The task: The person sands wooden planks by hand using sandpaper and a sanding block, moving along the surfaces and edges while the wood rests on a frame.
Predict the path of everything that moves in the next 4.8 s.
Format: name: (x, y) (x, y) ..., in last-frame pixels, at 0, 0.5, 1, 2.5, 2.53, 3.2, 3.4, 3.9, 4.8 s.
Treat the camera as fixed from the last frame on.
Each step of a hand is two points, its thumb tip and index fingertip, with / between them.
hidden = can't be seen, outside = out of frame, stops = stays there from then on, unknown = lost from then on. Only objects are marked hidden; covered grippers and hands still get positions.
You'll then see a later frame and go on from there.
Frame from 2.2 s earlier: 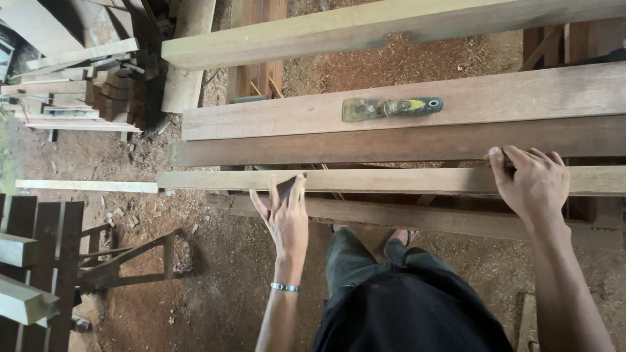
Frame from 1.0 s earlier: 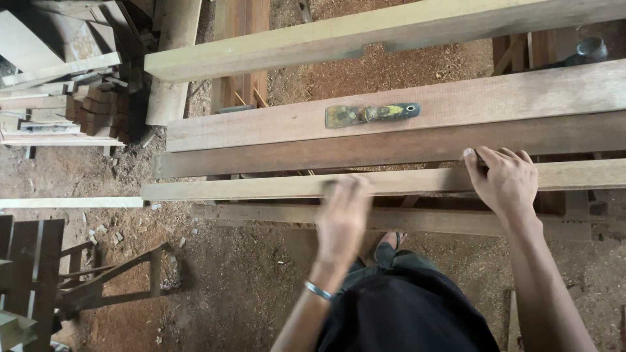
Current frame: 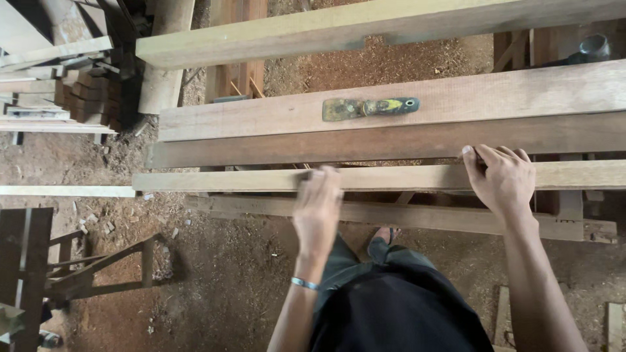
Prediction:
dark folded sandpaper: (307, 178) (366, 179) (384, 209) (306, 181) (304, 181) (290, 192) (310, 192) (376, 195) (467, 203)
narrow pale wooden plank: (401, 178) (406, 176) (410, 178) (355, 183) (355, 183) (355, 183) (355, 183) (335, 178) (361, 174)
left hand: (330, 191)/(326, 175) (375, 182)/(374, 168) (358, 184)/(376, 189) (289, 164)/(318, 169) (288, 163)/(317, 169) (282, 165)/(312, 170) (289, 173)/(318, 165) (329, 182)/(327, 157) (337, 190)/(330, 160)
right hand: (469, 148)/(478, 163) (467, 142)/(477, 153) (466, 147)/(473, 159) (290, 203)/(285, 178) (288, 203)/(283, 178) (296, 210)/(319, 180) (296, 217)/(334, 185) (364, 200)/(380, 203) (450, 225)/(486, 209)

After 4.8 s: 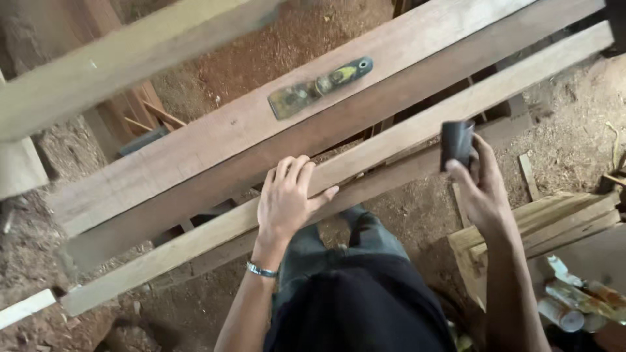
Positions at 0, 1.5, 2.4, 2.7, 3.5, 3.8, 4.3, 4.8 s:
dark folded sandpaper: (456, 146) (437, 142) (373, 171) (443, 146) (398, 146) (393, 152) (406, 153) (387, 149)
narrow pale wooden plank: (347, 165) (342, 171) (339, 175) (339, 172) (336, 172) (339, 173) (328, 176) (326, 176)
right hand: (454, 172)/(472, 143) (427, 158)/(431, 168) (388, 175)/(387, 177) (432, 155)/(429, 167) (399, 164)/(402, 181) (392, 167)/(394, 171) (403, 165)/(419, 145) (392, 163)/(396, 141)

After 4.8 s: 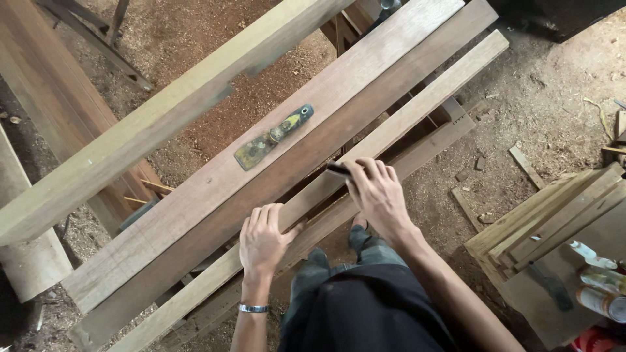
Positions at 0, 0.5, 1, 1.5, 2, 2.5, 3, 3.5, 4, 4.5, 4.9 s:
dark folded sandpaper: (341, 171) (330, 177) (346, 176) (377, 137) (399, 128) (404, 131) (386, 146) (352, 167) (325, 167) (363, 184) (393, 165)
right hand: (350, 183)/(347, 163) (333, 190)/(328, 164) (362, 166)/(348, 154) (367, 137)/(379, 133) (392, 127)/(400, 134) (397, 125)/(410, 133) (372, 141)/(388, 145) (345, 149)/(361, 153) (319, 173)/(339, 173) (357, 193)/(370, 176) (386, 175)/(400, 151)

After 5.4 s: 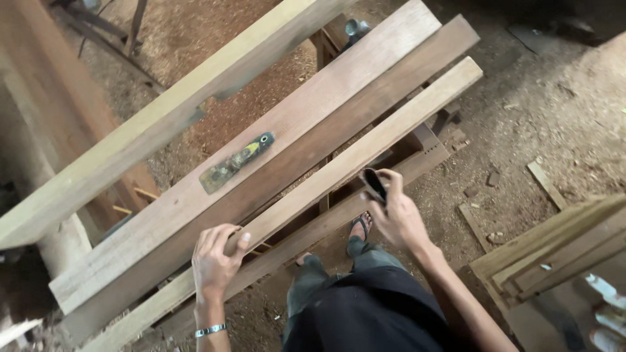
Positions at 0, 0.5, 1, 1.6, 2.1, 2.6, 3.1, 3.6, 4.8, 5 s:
dark folded sandpaper: (375, 186) (398, 169) (362, 177) (381, 156) (368, 157) (353, 160) (373, 130) (401, 119) (366, 138) (364, 142)
narrow pale wooden plank: (269, 221) (264, 219) (257, 218) (252, 210) (251, 215) (260, 219) (253, 223) (250, 227) (255, 223) (255, 225)
left hand: (247, 233)/(235, 228) (234, 203)/(236, 208) (295, 177)/(284, 170) (285, 174)/(285, 148) (293, 165)/(285, 147) (315, 205)/(295, 152) (312, 193)/(293, 173) (311, 193)/(292, 171) (315, 196)/(297, 172) (316, 197)/(297, 173)
right hand: (367, 195)/(384, 170) (391, 178)/(407, 156) (360, 188)/(373, 165) (373, 169)/(389, 150) (363, 167)/(378, 144) (347, 164)/(365, 146) (370, 135)/(372, 144) (399, 124)/(409, 127) (355, 166)/(359, 127) (346, 177)/(364, 120)

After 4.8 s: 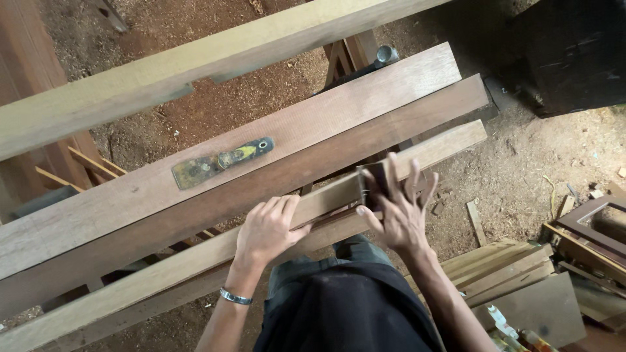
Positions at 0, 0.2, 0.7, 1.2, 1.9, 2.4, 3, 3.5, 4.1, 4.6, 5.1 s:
dark folded sandpaper: (376, 185) (376, 190) (381, 172) (385, 157) (339, 190) (357, 188) (376, 188) (372, 175) (384, 170) (379, 186) (382, 162)
right hand: (360, 209)/(369, 170) (353, 221)/(378, 166) (365, 189)/(366, 159) (373, 173)/(367, 152) (354, 203)/(340, 190) (357, 206)/(349, 189) (387, 189)/(394, 176) (370, 191)/(377, 167) (383, 201)/(372, 183) (369, 197)/(359, 188) (375, 182)/(370, 161)

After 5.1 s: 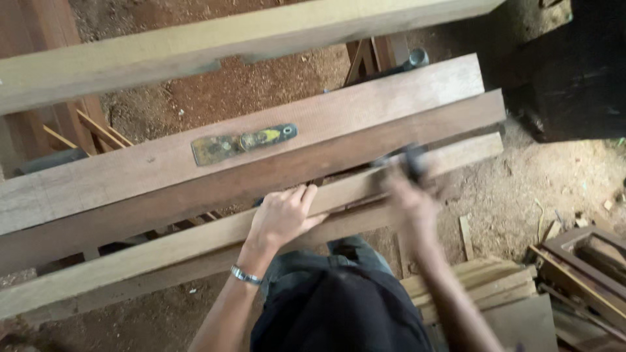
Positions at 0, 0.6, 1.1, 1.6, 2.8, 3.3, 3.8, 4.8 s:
dark folded sandpaper: (402, 166) (409, 173) (376, 183) (406, 210) (357, 193) (383, 192) (379, 198) (388, 186)
narrow pale wooden plank: (239, 227) (238, 229) (239, 227) (241, 228) (289, 229) (303, 226) (322, 228) (323, 220)
left hand: (324, 220)/(311, 191) (323, 221)/(307, 193) (318, 220)/(306, 192) (349, 236)/(335, 191) (358, 215)/(370, 196) (385, 208)/(397, 185) (385, 220)/(390, 199) (389, 202)/(403, 184)
right hand: (392, 184)/(390, 164) (396, 194)/(386, 173) (381, 195)/(369, 183) (418, 212)/(409, 213) (452, 147)/(429, 145) (455, 148)/(433, 148) (465, 143)/(441, 144) (458, 141)/(437, 139)

